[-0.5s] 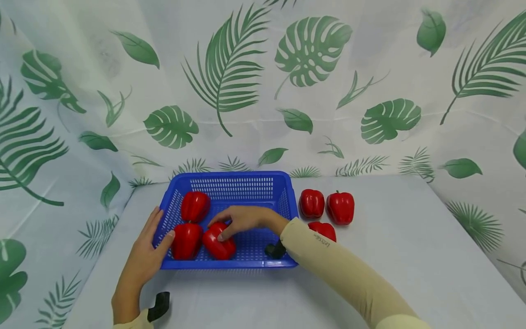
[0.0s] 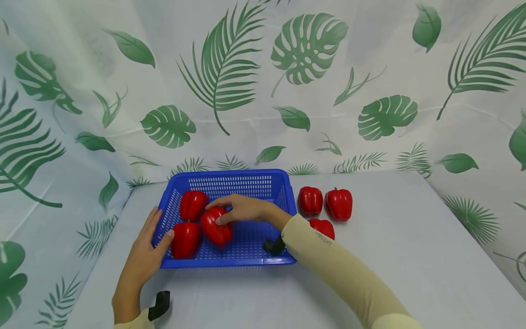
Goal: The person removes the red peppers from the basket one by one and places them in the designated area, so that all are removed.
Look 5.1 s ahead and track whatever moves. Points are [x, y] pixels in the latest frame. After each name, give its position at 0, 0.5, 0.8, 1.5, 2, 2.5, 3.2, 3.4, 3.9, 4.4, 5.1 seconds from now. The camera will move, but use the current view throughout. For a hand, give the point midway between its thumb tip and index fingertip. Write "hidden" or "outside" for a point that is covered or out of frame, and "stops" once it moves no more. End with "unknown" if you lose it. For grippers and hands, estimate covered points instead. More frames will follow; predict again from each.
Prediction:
red bell pepper: [216, 227] [226, 205] [236, 199] [271, 193] [298, 196] [322, 202] [353, 216] [356, 223] [355, 236] [353, 239] [351, 239]
right hand: [221, 218] [233, 194] [243, 188] [280, 181] [309, 183] [333, 188] [366, 204] [370, 210] [367, 225] [364, 228] [365, 224]

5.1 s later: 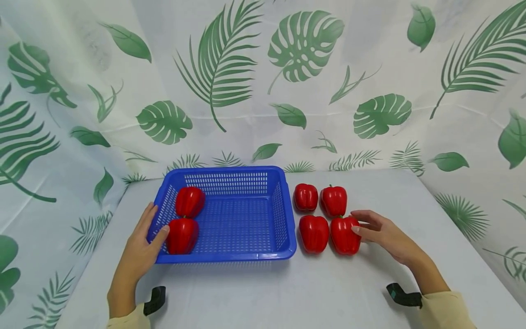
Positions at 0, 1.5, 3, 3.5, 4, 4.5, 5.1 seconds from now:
right hand: [359, 221] [332, 165] [224, 150] [200, 164] [200, 179] [199, 188] [199, 193]

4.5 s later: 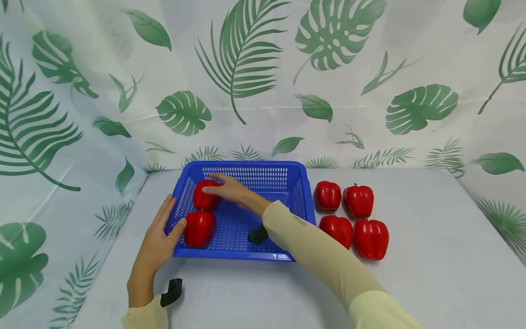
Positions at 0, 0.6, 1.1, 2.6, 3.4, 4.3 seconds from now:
red bell pepper: [206, 196] [208, 195] [207, 195] [214, 176] [243, 165] [293, 164]
right hand: [217, 183] [217, 187] [217, 187] [229, 168] [258, 157] [308, 155]

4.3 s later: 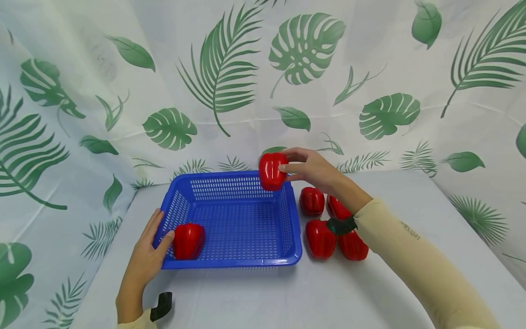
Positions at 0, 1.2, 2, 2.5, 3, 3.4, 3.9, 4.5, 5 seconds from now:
red bell pepper: [274, 171] [347, 175] [376, 194] [370, 206] stops
right hand: [288, 162] [366, 167] [394, 185] [386, 196] [382, 196] [380, 193] [387, 171] [380, 158] [354, 158]

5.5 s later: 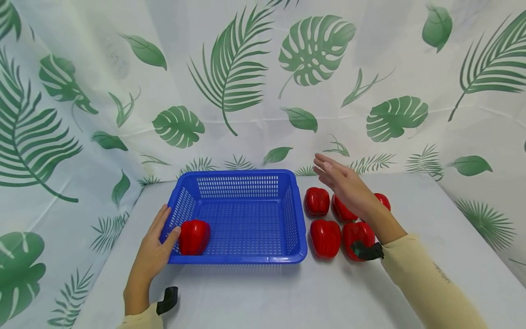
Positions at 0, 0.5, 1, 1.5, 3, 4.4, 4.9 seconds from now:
red bell pepper: [195, 238] [195, 238] [195, 238] [195, 238] [193, 237] [195, 235] [195, 222]
right hand: [326, 160] [291, 158] [265, 154] [230, 164] [200, 220] [205, 223] [207, 209]

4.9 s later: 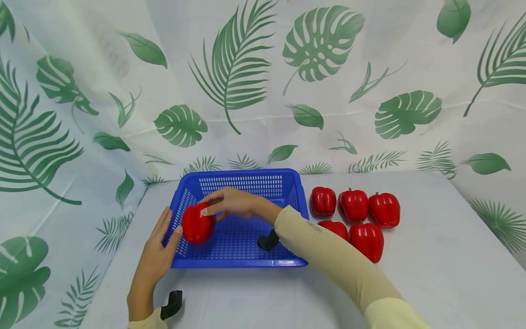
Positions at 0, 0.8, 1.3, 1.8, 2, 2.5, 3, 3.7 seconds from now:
red bell pepper: [198, 224] [224, 209] [248, 204] [279, 200] [292, 200] [323, 201] [360, 201] [410, 227]
right hand: [210, 210] [238, 195] [261, 189] [293, 187] [307, 185] [340, 188] [378, 188] [430, 212]

